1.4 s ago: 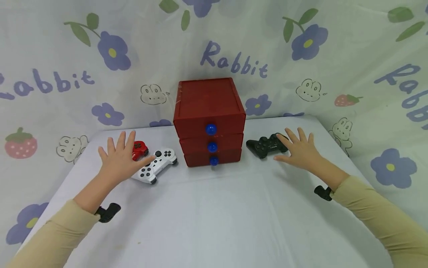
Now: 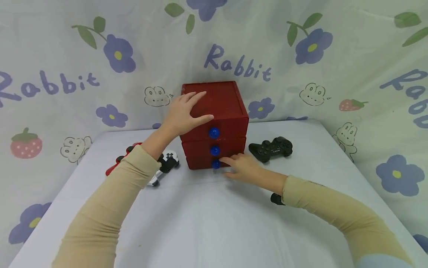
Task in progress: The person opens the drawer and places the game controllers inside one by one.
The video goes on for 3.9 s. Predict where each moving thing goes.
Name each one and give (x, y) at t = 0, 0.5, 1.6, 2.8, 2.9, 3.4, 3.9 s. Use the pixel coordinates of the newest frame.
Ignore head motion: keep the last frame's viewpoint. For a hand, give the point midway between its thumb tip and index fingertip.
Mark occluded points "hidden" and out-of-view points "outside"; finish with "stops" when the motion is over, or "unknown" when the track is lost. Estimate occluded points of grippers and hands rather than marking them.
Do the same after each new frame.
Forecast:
red drawer with blue knob: (215, 162) (215, 162) (214, 162) (216, 181) (216, 183) (217, 188) (219, 202)
left hand: (201, 104) (208, 107) (207, 113) (187, 115) (187, 115) unknown
right hand: (215, 169) (206, 168) (203, 169) (205, 190) (205, 192) (206, 198) (208, 214)

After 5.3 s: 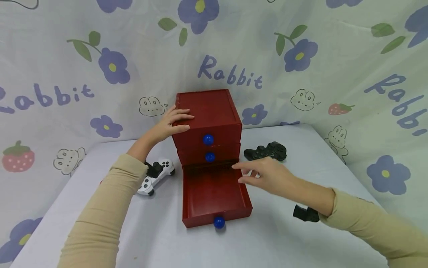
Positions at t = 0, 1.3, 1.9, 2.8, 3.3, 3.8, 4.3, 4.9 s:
right hand: (230, 177) (256, 145) (259, 154) (260, 153) (262, 147) (264, 146) (266, 147) (260, 157)

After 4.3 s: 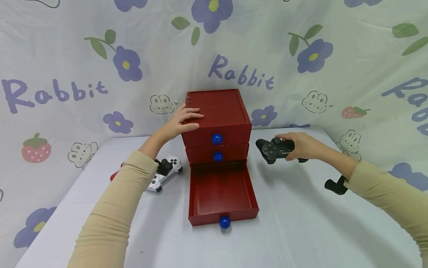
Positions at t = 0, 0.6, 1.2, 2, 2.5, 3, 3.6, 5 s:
black game controller: (280, 149) (274, 158) (261, 168) (237, 175) (221, 180) (218, 184) (220, 185) (222, 184)
right hand: (275, 149) (268, 158) (253, 168) (230, 175) (214, 181) (210, 184) (211, 185) (215, 177)

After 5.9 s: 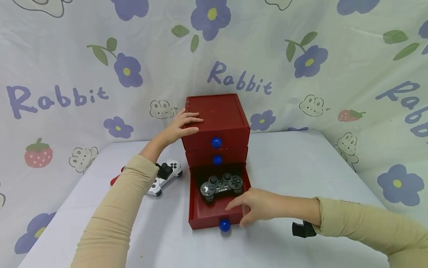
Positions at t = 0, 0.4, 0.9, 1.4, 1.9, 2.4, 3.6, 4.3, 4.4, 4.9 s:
red drawer with blue knob: (223, 219) (223, 219) (222, 216) (221, 207) (220, 199) (219, 189) (217, 171) stops
black game controller: (221, 186) (221, 186) (221, 186) (220, 177) (220, 172) (218, 171) hidden hidden hidden hidden
right hand: (226, 220) (219, 236) (212, 229) (211, 217) (210, 207) (209, 196) (208, 177) (208, 177) (208, 178) (212, 183)

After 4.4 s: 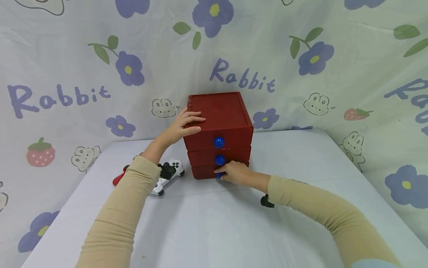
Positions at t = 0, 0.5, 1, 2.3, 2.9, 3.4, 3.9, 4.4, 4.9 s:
left hand: (195, 125) (195, 124) (195, 124) (194, 125) (195, 125) (195, 125) (190, 140) (217, 161) (219, 171)
right hand: (210, 178) (214, 183) (213, 168) (210, 163) (207, 151) (218, 121) (220, 124) unknown

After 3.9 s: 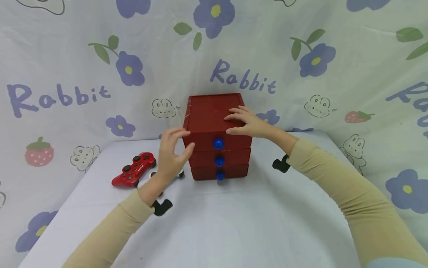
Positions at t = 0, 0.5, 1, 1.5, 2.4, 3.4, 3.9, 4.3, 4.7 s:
red drawer with blue knob: (219, 159) (220, 158) (220, 166) (220, 179) (221, 191) (223, 206) stops
left hand: (189, 141) (217, 163) (218, 173) (219, 188) (220, 202) (222, 218) unknown

